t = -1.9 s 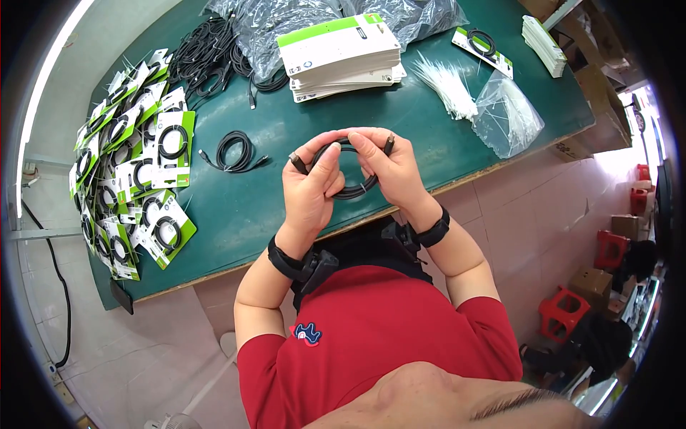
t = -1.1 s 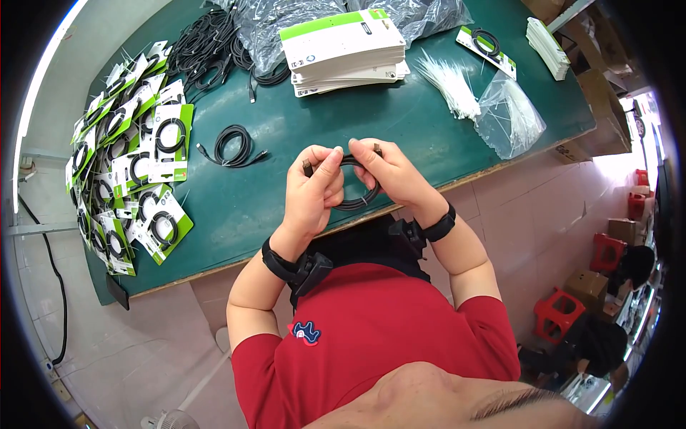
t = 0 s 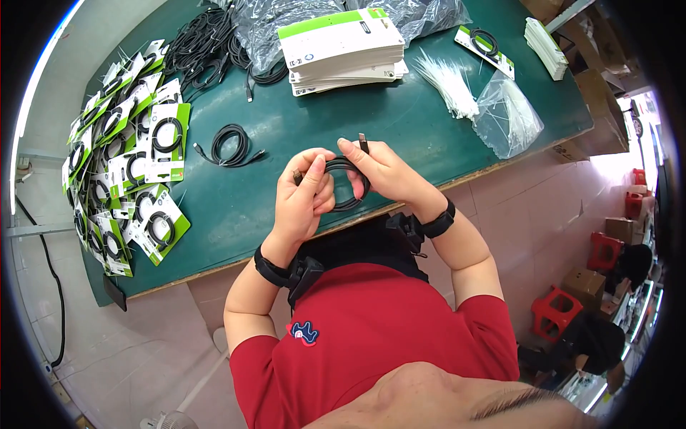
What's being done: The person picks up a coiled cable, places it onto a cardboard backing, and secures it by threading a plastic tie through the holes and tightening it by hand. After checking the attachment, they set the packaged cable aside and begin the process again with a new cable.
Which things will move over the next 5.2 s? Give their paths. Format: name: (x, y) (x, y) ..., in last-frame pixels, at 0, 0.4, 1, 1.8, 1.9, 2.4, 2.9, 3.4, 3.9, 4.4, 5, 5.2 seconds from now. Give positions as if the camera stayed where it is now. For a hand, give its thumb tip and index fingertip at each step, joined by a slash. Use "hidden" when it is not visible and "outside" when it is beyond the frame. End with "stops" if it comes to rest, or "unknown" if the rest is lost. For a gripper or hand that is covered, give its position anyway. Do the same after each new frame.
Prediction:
coiled black cable: (340, 183) (341, 195) (340, 197) (335, 194) (342, 203) (386, 177) (446, 129) (389, 147) (347, 196) stops
green and white backing card: (340, 39) (340, 39) (340, 39) (340, 39) (340, 39) (340, 39) (344, 36) (354, 182) (355, 196) (356, 197) (362, 194) (362, 194)
left hand: (317, 158)/(327, 162) (322, 165)/(336, 169) (319, 162)/(333, 161) (318, 151)/(327, 160) (337, 159)/(343, 170) (374, 116)/(379, 117) (327, 67)/(341, 46) (343, 210)/(352, 200) (348, 231)/(352, 226) stops
right hand: (344, 138)/(350, 178) (337, 157)/(357, 193) (349, 157)/(359, 196) (373, 195)/(375, 180) (373, 218)/(375, 205) (404, 210)/(414, 205) (442, 162)/(457, 156) (396, 176)/(404, 164) (373, 215)/(368, 209) (368, 216)/(365, 209) (451, 107)/(451, 104) (447, 107)/(445, 105)

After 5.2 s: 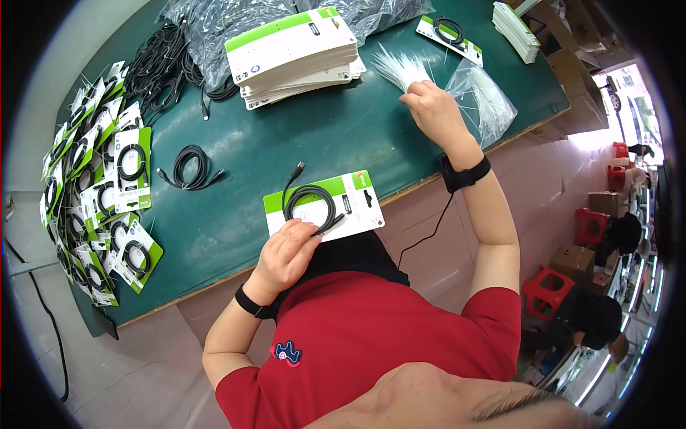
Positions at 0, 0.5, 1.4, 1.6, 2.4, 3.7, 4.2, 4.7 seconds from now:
coiled black cable: (311, 208) (298, 201) hidden hidden hidden (301, 235) (309, 265) (314, 260)
green and white backing card: (324, 206) (319, 205) (325, 240) (324, 242) (319, 257) (310, 249) (333, 276) (333, 273)
white zip tie: (407, 92) (388, 106) (316, 201) (303, 218) (303, 236) hidden (317, 270) (329, 265)
left hand: (311, 242)/(316, 237) (299, 234)/(298, 227) (307, 228)/(301, 222) (307, 228)/(303, 222) (311, 243)/(302, 234) (302, 252)/(295, 244) (313, 299)/(317, 295) (314, 297)/(318, 290)
right hand: (410, 103)/(407, 101) (432, 81)/(430, 70) (325, 187)/(319, 179) (313, 217)/(310, 212) (314, 234)/(312, 230) (337, 238)/(323, 239) (334, 265)/(320, 263) (340, 271)/(333, 267)

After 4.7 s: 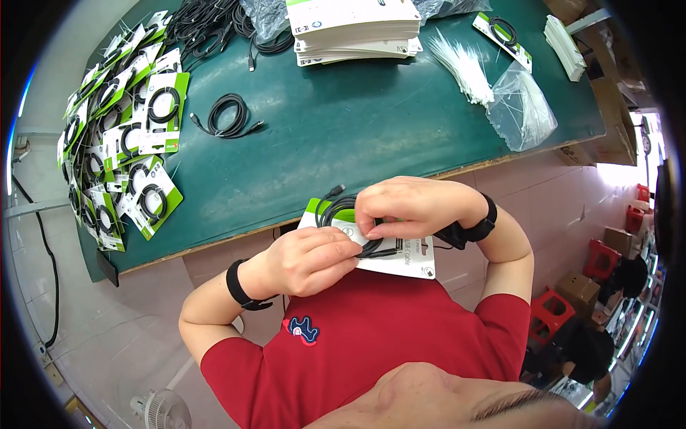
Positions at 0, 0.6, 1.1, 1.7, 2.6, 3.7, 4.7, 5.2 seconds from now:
coiled black cable: (350, 224) (346, 193) (349, 195) (347, 190) hidden (345, 174) (334, 147) (335, 122)
green and white backing card: (369, 240) (364, 208) (362, 210) (361, 207) hidden (368, 211) (359, 153) (368, 134)
white zip tie: (364, 232) (378, 200) (367, 210) (361, 212) (359, 211) (356, 202) (354, 148) (347, 135)
left hand: (342, 264)/(350, 257) (343, 228)/(349, 226) (346, 228)/(351, 224) (346, 225)/(347, 220) unknown
right hand: (376, 241)/(368, 235) (395, 200)/(396, 194) (380, 209)/(377, 202) (377, 212)/(369, 204) (375, 208)/(369, 202) (375, 200)/(366, 195) (366, 169)/(361, 159) (356, 163)/(355, 155)

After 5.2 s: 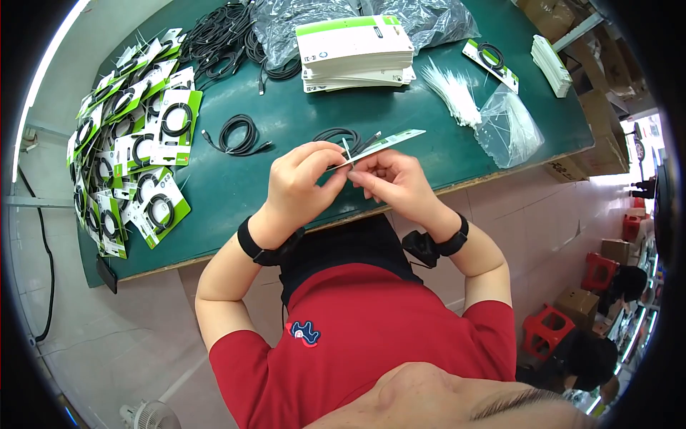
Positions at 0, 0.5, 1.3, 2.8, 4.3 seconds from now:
coiled black cable: (339, 142) (334, 142) (342, 160) (351, 202) (355, 213)
green and white backing card: (367, 152) (366, 156) (366, 171) (354, 203) (359, 216)
white zip tie: (348, 153) (348, 174) (349, 182) (360, 225) (364, 231)
left hand: (342, 165)/(338, 160) (336, 170)/(333, 164) (339, 186)/(339, 179) (344, 229)/(350, 217) (338, 207)/(335, 189)
right hand: (356, 177)/(356, 171) (357, 190)/(353, 185) (356, 201)/(348, 197) (373, 228)/(370, 218) (361, 202)/(357, 189)

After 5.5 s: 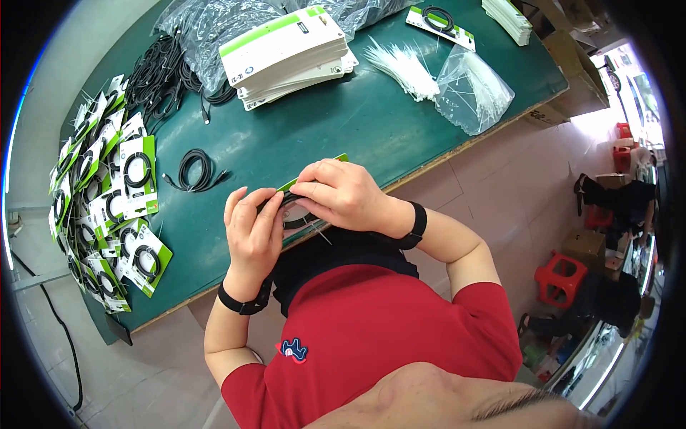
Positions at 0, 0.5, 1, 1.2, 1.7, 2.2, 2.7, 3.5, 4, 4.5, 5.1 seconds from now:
coiled black cable: (299, 209) (299, 216) (300, 212) (302, 215) (304, 224) (308, 226) (311, 232) (305, 221) (301, 213) (297, 208) (315, 223)
green and white backing card: (305, 202) (309, 206) (307, 204) (309, 206) (311, 215) (314, 217) (315, 221) (319, 224) (304, 210) (302, 200) (317, 222)
white zip tie: (316, 230) (318, 236) (315, 235) (314, 237) (312, 239) (312, 238) (315, 241) (310, 240) (306, 239) (316, 239) (326, 239)
white zip tie: hidden hidden (396, 78) (391, 74) (327, 145) (298, 181) (303, 192) (320, 259) (293, 207) (301, 223) (309, 207)
left hand: (276, 210)/(279, 194) (276, 218)/(278, 205) (277, 219)/(281, 206) (278, 223)/(283, 210) (282, 239)/(288, 225) (282, 240)/(290, 229) (286, 244)/(294, 237) (293, 247)/(296, 237) (283, 222)/(286, 214) (280, 212)/(279, 199) (295, 220)/(293, 210)
right hand: (304, 202)/(298, 190) (419, 96)/(410, 94) (408, 92)/(407, 89) (406, 81)/(406, 75) (345, 85)/(340, 86) (292, 139)/(298, 141) (293, 153)/(299, 154) (290, 212)/(297, 213) (308, 201)/(297, 193) (314, 230)/(305, 227) (320, 217)/(320, 212)

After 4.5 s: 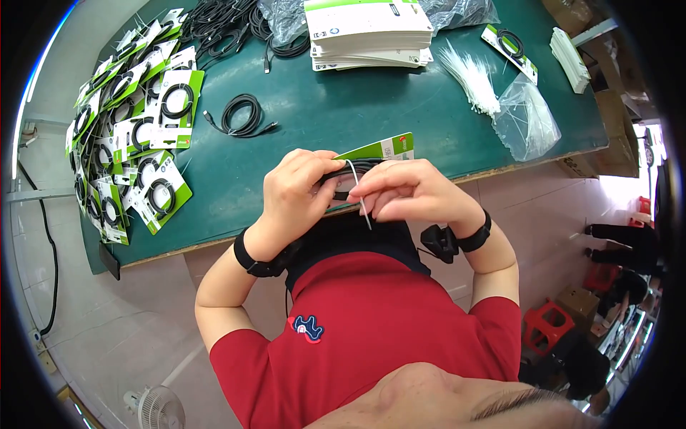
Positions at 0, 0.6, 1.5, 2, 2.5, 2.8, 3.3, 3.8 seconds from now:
coiled black cable: (352, 178) (360, 199) (363, 238) (363, 237) (361, 217) (361, 215) (359, 211) hidden
green and white backing card: (359, 172) (362, 199) (370, 243) (370, 241) (365, 220) (365, 219) (363, 216) hidden
white zip tie: (362, 214) (367, 218) (376, 259) (374, 259) (374, 239) (376, 237) (372, 232) hidden
left hand: (332, 177)/(336, 164) (340, 190)/(341, 180) (349, 230)/(348, 213) (348, 231)/(347, 211) (345, 212)/(343, 194) (346, 209)/(344, 190) (343, 203)/(342, 185) unknown
right hand: (371, 203)/(362, 198) (371, 193)/(371, 189) (364, 211)/(364, 205) (363, 213)/(366, 208) (366, 200)/(368, 194) (365, 191)/(367, 185) (366, 192)/(369, 186) (363, 186)/(366, 183)

